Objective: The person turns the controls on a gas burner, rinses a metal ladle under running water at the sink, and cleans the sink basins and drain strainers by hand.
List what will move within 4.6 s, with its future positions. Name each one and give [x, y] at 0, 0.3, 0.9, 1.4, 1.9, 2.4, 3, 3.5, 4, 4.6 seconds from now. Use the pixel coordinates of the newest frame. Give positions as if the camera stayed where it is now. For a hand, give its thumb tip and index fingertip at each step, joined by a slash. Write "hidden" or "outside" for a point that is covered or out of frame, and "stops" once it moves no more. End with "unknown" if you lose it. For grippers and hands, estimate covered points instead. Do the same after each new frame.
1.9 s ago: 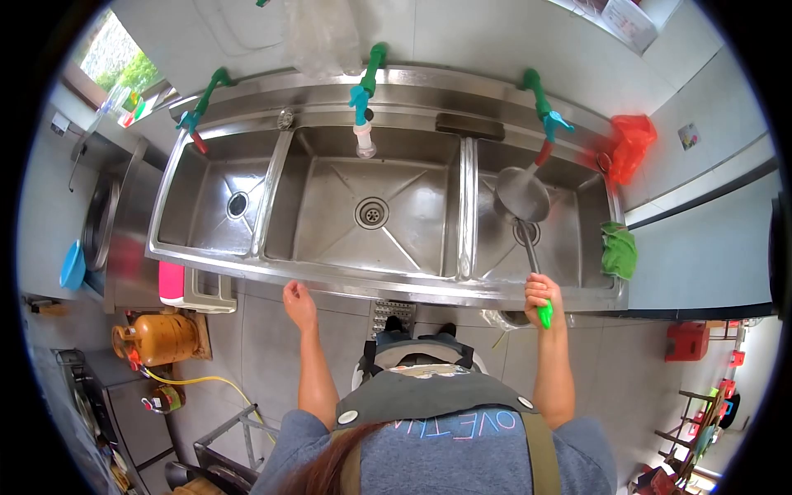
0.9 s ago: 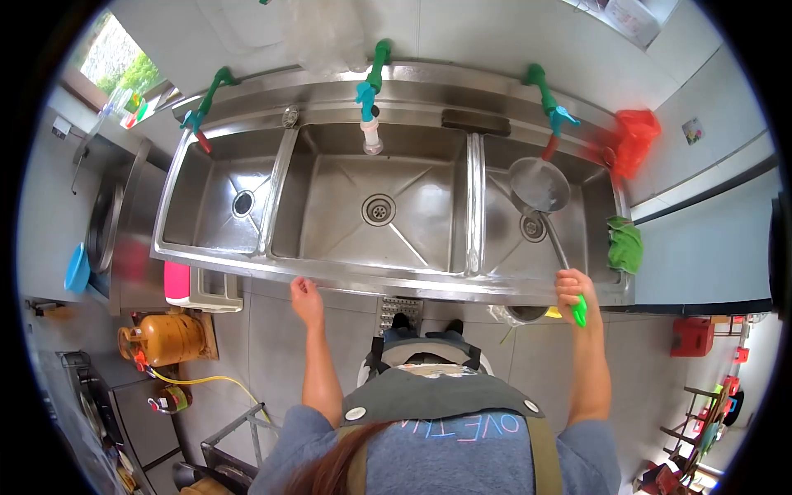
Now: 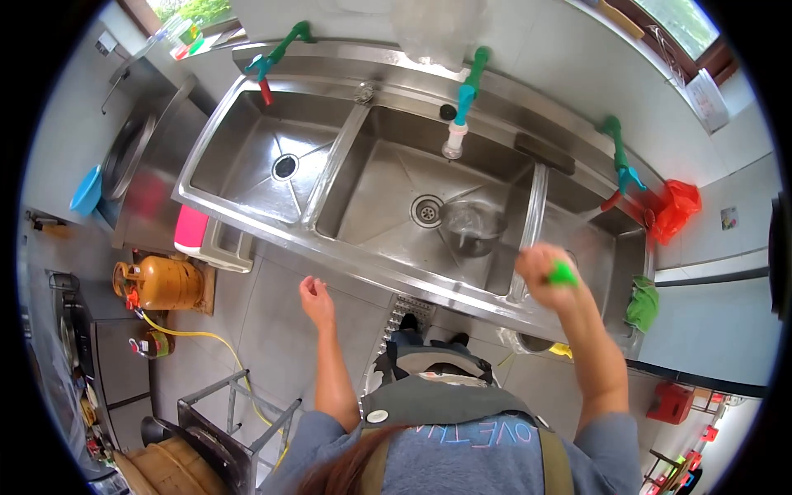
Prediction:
metal ladle with green handle: [474, 229] [449, 173] [478, 214] [359, 181] [423, 89] [589, 248] [626, 254] [677, 309] [678, 339] [645, 329]
left hand: [317, 281]/[311, 277] [309, 295]/[302, 292] [333, 265]/[328, 261] [314, 215]/[310, 209] [352, 154]/[348, 145] [418, 177]/[414, 170] [401, 228]/[398, 220] [511, 284]/[508, 277] [639, 356]/[644, 352] [614, 334]/[611, 331]
right hand: [530, 245]/[544, 254] [458, 193]/[467, 195] [522, 293]/[528, 296] [443, 282]/[452, 282] [509, 261]/[517, 254] [553, 354]/[554, 359] [595, 295]/[588, 300] [637, 379]/[636, 383] [643, 419]/[642, 425] [621, 427]/[625, 427]

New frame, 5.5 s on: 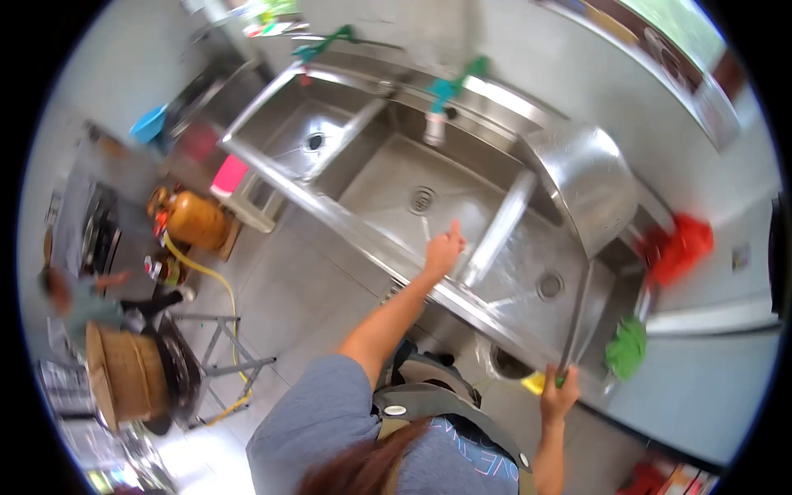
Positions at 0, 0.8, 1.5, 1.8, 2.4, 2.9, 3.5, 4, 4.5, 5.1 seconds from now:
metal ladle with green handle: [583, 192] [271, 107] [184, 100] [180, 91] [183, 104] stops
round metal drain strainer: [385, 88] [385, 88] [385, 88] [385, 88] [385, 88] [385, 88] [385, 88] [385, 88] [389, 90] [393, 122]
left hand: [459, 228]/[457, 247] [270, 358]/[272, 365] [252, 359]/[251, 362] [211, 313]/[212, 315] [194, 239]/[194, 240] [188, 239]/[186, 242] [231, 164]/[233, 169] [350, 118]/[352, 119] [389, 94]/[386, 93] [397, 129]/[393, 127]
right hand: [551, 367]/[559, 373] [308, 183]/[314, 187] [183, 135]/[185, 131] [178, 119]/[179, 116] [176, 106]/[181, 96] [185, 157]/[185, 158] [287, 257]/[286, 258] [340, 331]/[344, 331] [401, 342]/[397, 342] [506, 350]/[502, 354]

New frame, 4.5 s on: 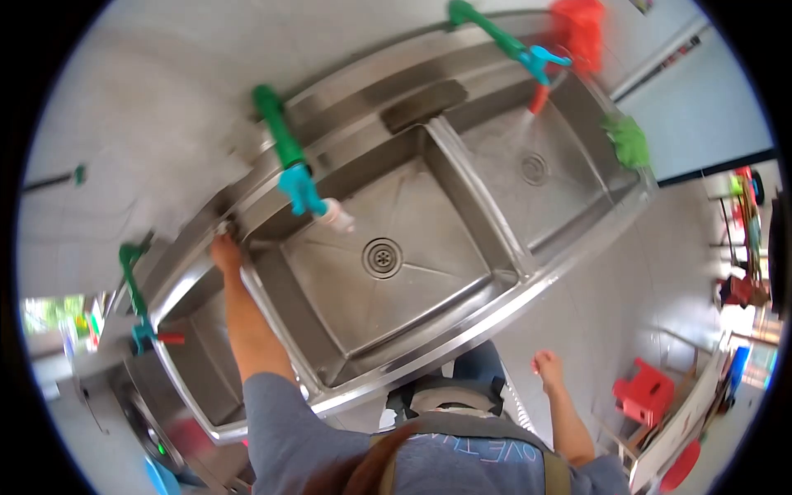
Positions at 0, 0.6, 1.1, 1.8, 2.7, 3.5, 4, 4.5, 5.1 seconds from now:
round metal drain strainer: [225, 230] [290, 266] [532, 220] [535, 209] [535, 209] [526, 215] [567, 204] [578, 158] [533, 167]
left hand: [230, 233]/[226, 235] [304, 266]/[298, 268] [543, 221]/[540, 214] [581, 64]/[554, 41] [561, 69]/[541, 52] [489, 271]/[468, 272] [512, 306]/[495, 310] [517, 286]/[500, 291] [507, 300]/[494, 304]
right hand: [538, 353]/[534, 356] [602, 266]/[601, 271] [532, 171]/[527, 165] [610, 169]/[610, 167] [621, 230]/[619, 232] [528, 212]/[525, 212] [568, 206]/[570, 203] [579, 159]/[580, 157] [534, 164]/[535, 164]

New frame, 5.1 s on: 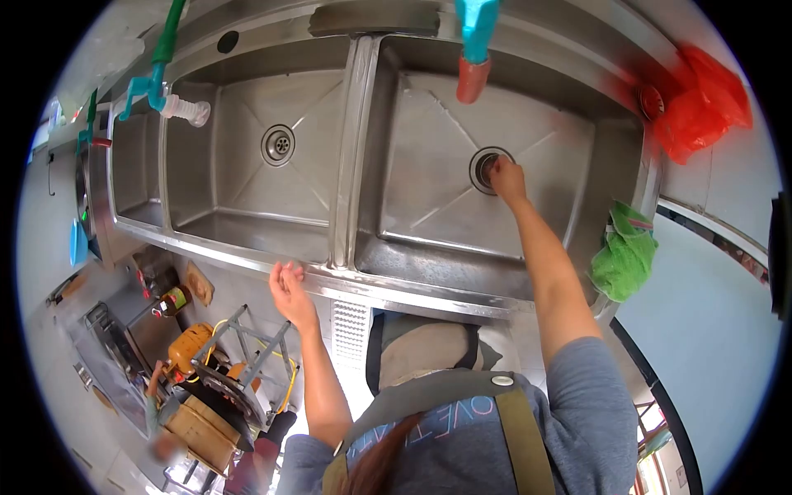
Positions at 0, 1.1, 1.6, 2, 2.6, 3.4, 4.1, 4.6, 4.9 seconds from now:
blue lever of tap with white nozzle: [140, 89] [140, 89] [140, 89] [140, 89] [126, 97] [138, 92] [123, 104] stops
left hand: [286, 271]/[281, 264] [270, 289]/[263, 281] [256, 314]/[251, 306] [217, 285]/[217, 279] [180, 241]/[190, 253] [176, 244]/[190, 250] stops
right hand: [496, 169]/[498, 169] [530, 78]/[535, 61] outside outside [99, 137]/[112, 112] [130, 104]/[125, 91] [222, 114]/[215, 118] [225, 104]/[216, 104] [242, 108]/[226, 109]

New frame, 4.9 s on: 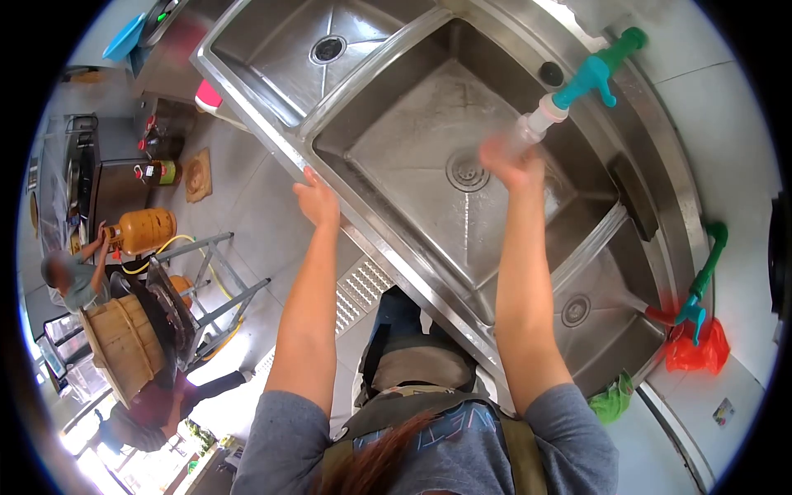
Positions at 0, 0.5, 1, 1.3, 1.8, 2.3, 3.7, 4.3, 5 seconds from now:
right hand: [523, 145]/[512, 128] [582, 103]/[618, 86] [568, 53]/[572, 51] [574, 88]/[609, 71] [498, 153]/[517, 150] [393, 202]/[384, 189] [480, 212]/[479, 221] [450, 183]/[454, 164] [533, 84]/[538, 72]

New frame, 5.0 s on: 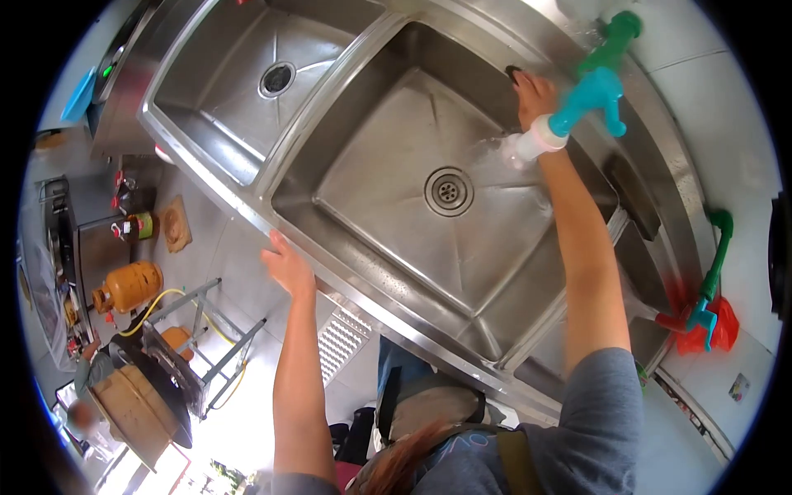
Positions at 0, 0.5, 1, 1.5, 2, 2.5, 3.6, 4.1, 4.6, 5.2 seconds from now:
round black drain stopper: [516, 75] [448, 189] [449, 188] [450, 189] [447, 189] [447, 189] hidden hidden hidden hidden
left hand: [276, 232]/[279, 248] [276, 232]/[280, 249] [277, 232]/[279, 246] [283, 234]/[280, 244] [288, 275]/[292, 274] [385, 426]/[388, 425] [409, 467]/[414, 463] [397, 481]/[398, 482] [365, 492]/[367, 492] outside
right hand: [513, 90]/[518, 75] [444, 205]/[449, 188] [430, 217]/[442, 194] [445, 202]/[454, 194] [627, 305]/[624, 302] [604, 278]/[603, 283] [337, 457]/[339, 456] [304, 430]/[297, 419] [276, 457]/[275, 447] outside

